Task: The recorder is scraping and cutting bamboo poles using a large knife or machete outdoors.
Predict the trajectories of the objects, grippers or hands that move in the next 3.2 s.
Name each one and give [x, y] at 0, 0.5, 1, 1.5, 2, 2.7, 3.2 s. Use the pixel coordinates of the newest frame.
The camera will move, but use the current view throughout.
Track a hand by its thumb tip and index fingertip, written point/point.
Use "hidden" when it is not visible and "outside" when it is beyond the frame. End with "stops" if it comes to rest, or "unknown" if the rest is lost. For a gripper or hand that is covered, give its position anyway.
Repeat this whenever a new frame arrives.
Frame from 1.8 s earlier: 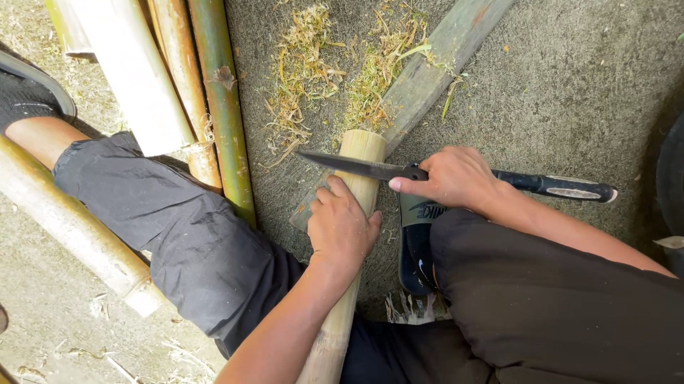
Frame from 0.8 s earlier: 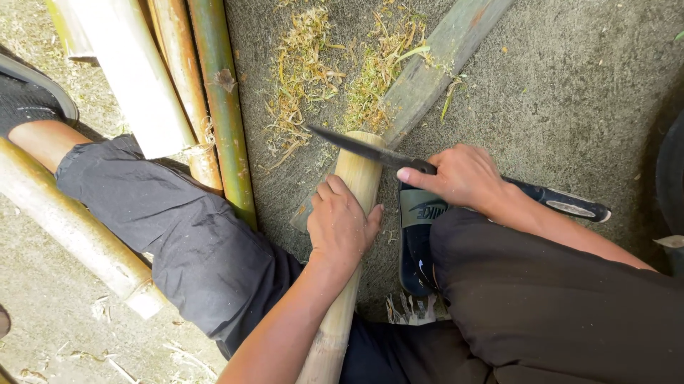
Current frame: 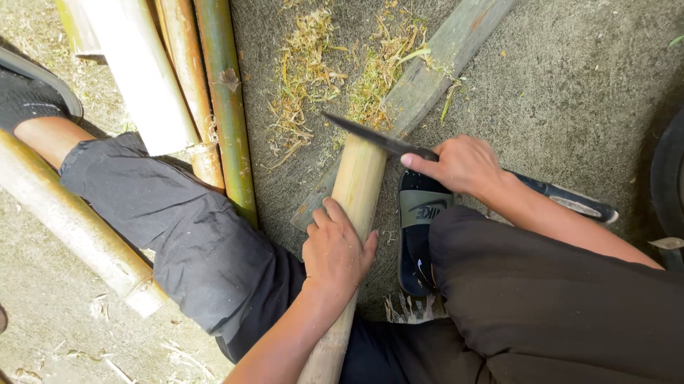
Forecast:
scraped bamboo pole: [342, 256] [344, 257] [321, 261] [326, 261] stops
long black-handled knife: [460, 166] [453, 182] [443, 184] [436, 197] [445, 176] [433, 182] [441, 172]
left hand: [376, 236]/[323, 202] [377, 235]/[324, 204] [350, 269]/[312, 219] [342, 326]/[293, 258] [340, 330]/[303, 259] [331, 332]/[313, 266] [332, 331]/[313, 270]
right hand: [406, 165]/[452, 176] [393, 197]/[440, 195] [394, 189]/[430, 197] [385, 218]/[424, 208] [396, 169]/[436, 186] [386, 198]/[425, 193] [389, 171]/[433, 182]

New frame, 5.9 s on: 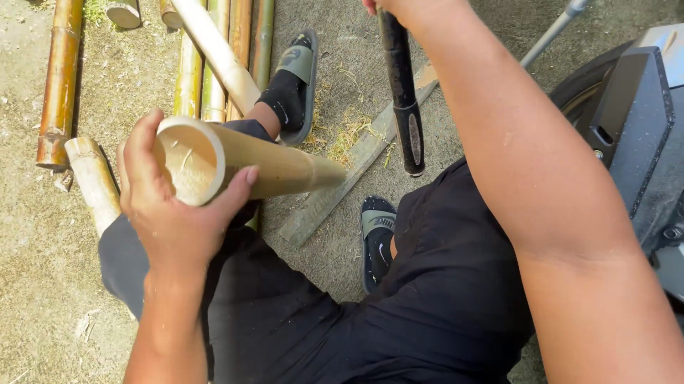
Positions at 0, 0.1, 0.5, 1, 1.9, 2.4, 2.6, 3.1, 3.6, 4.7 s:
scraped bamboo pole: [262, 169] [267, 147] [287, 103] [260, 51] [258, 52] [260, 56] [260, 61] [269, 63] [254, 81] [246, 96]
long black-handled knife: hidden hidden [366, 65] [378, 105] [364, 157] [364, 156] [363, 153] [370, 167] [354, 165] [351, 169]
left hand: [251, 169]/[147, 121] [259, 143]/[170, 92] [316, 113]/[195, 71] [286, 59]/[221, 24] [268, 49]/[213, 30] [261, 61]/[228, 23] [248, 72]/[217, 43] [217, 67]/[202, 16] [149, 97]/[157, 29] [134, 61]/[135, 75]

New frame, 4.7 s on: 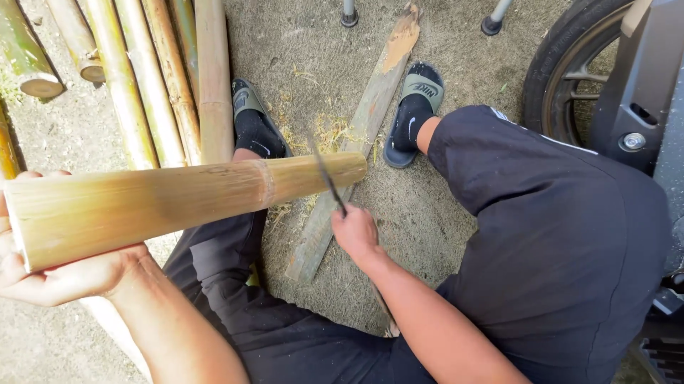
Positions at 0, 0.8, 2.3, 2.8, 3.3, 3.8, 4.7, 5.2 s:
scraped bamboo pole: [198, 195] [200, 204] [207, 224] [200, 225] [207, 248] [216, 228] [290, 122] [301, 94]
long black-handled knife: [345, 213] [335, 216] [341, 218] [334, 219] [338, 209] [331, 201] [346, 138] [343, 118]
weathered wooden plank: [358, 141] [358, 141] [358, 141] [358, 141] [358, 141] [358, 141] [358, 141] [332, 170]
left hand: [45, 217]/[53, 228] [20, 251]/[27, 206] [38, 272]/[63, 226] [15, 269]/[40, 223] [31, 332]/[41, 311] [66, 284]/[89, 250] [165, 108]/[198, 53] [330, 222]/[300, 203]
right hand: [340, 211]/[343, 214] [333, 217]/[338, 219] [335, 217]/[340, 221] [328, 215]/[332, 218] [331, 207]/[335, 207] [320, 199]/[322, 201] [291, 175]/[321, 107] [289, 155]/[318, 98]

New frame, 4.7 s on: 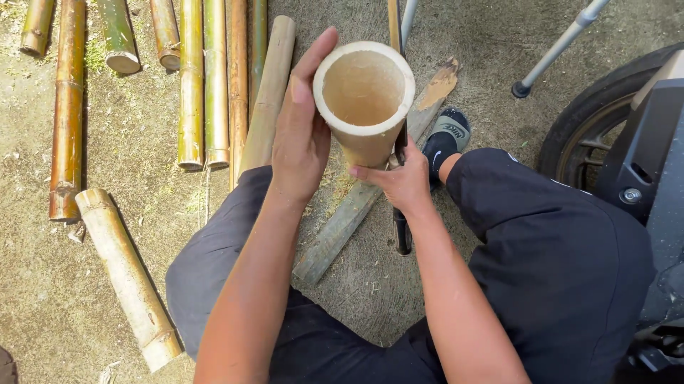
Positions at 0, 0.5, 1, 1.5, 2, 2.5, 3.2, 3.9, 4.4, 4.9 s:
scraped bamboo pole: [366, 123] [370, 107] [333, 115] [319, 142] [352, 157] [341, 162] [313, 165] [310, 153] stops
long black-handled knife: [401, 149] [402, 132] [380, 136] [351, 145] [373, 216] [376, 211] [372, 210] [353, 208] [366, 217] [368, 215]
weathered wooden plank: [367, 190] [365, 188] [366, 165] [388, 147] stops
left hand: [295, 87]/[323, 54] [355, 234]/[332, 212] [338, 193]/[319, 176] [343, 152]/[283, 61] [299, 158]/[268, 126] [282, 159]/[265, 122] [239, 169]/[223, 138] [235, 136]/[217, 109] [246, 120]/[216, 101] [246, 123]/[218, 105]
right hand: [349, 171]/[383, 121] [351, 154]/[381, 113] [334, 157]/[362, 115] [326, 179]/[355, 123] [363, 200]/[365, 217] [373, 196]/[364, 230] [365, 197]/[363, 228] [352, 201]/[350, 225] [359, 201]/[356, 230] [361, 199]/[358, 232]

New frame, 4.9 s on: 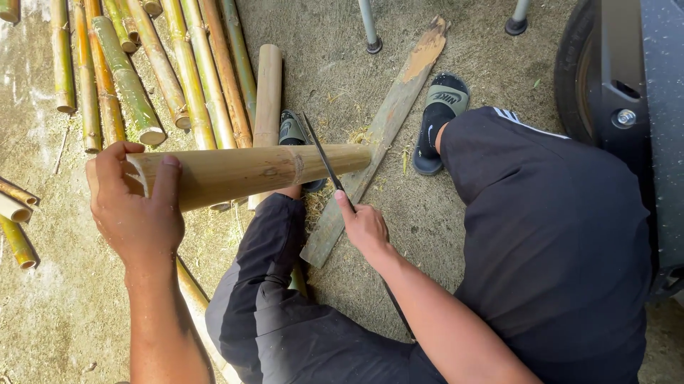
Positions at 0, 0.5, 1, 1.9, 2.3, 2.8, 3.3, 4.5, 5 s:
scraped bamboo pole: [246, 171] [251, 170] [244, 170] [236, 158] [231, 142] [234, 125] [230, 112] hidden hidden
long black-handled knife: [352, 209] [332, 204] [351, 208] [368, 212] [366, 211] [355, 215] [355, 211] [355, 223] [359, 222]
left hand: [168, 161]/[139, 154] [178, 166]/[148, 157] [164, 166]/[135, 158] [140, 135]/[111, 129] [131, 99]/[105, 103] [138, 71]/[104, 75] [137, 50]/[106, 62] unknown
right hand: [336, 195]/[349, 227] [323, 197]/[337, 224] [340, 198]/[351, 225] [358, 194]/[359, 223] [357, 193]/[357, 222] [351, 196]/[348, 223] [348, 195]/[345, 218] [351, 204]/[348, 223] [354, 202]/[350, 230]

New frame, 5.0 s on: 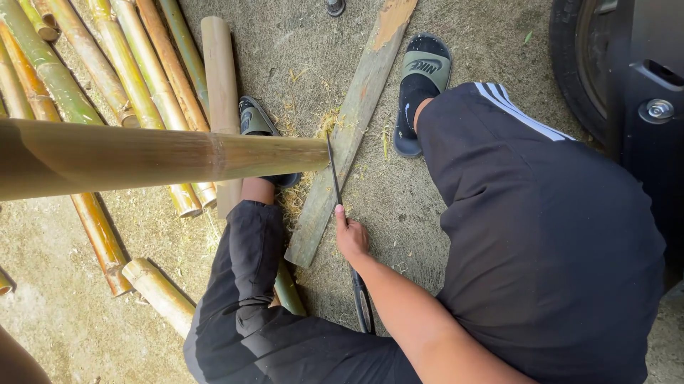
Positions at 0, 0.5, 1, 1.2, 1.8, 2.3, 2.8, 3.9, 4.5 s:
scraped bamboo pole: hidden hidden [173, 244] [178, 259] [184, 269] [191, 259] [183, 247] [175, 253] [173, 260]
long black-handled knife: [346, 226] [328, 220] [336, 241] [321, 238] [340, 247] [342, 241] [358, 234] [329, 238] [295, 240]
right hand: [337, 207]/[338, 235] [318, 205]/[320, 222] [324, 226]/[330, 251] [310, 227]/[317, 240] [326, 234]/[337, 260] [330, 225]/[334, 249] [349, 216]/[352, 247] [309, 225]/[322, 254] [281, 232]/[305, 257]

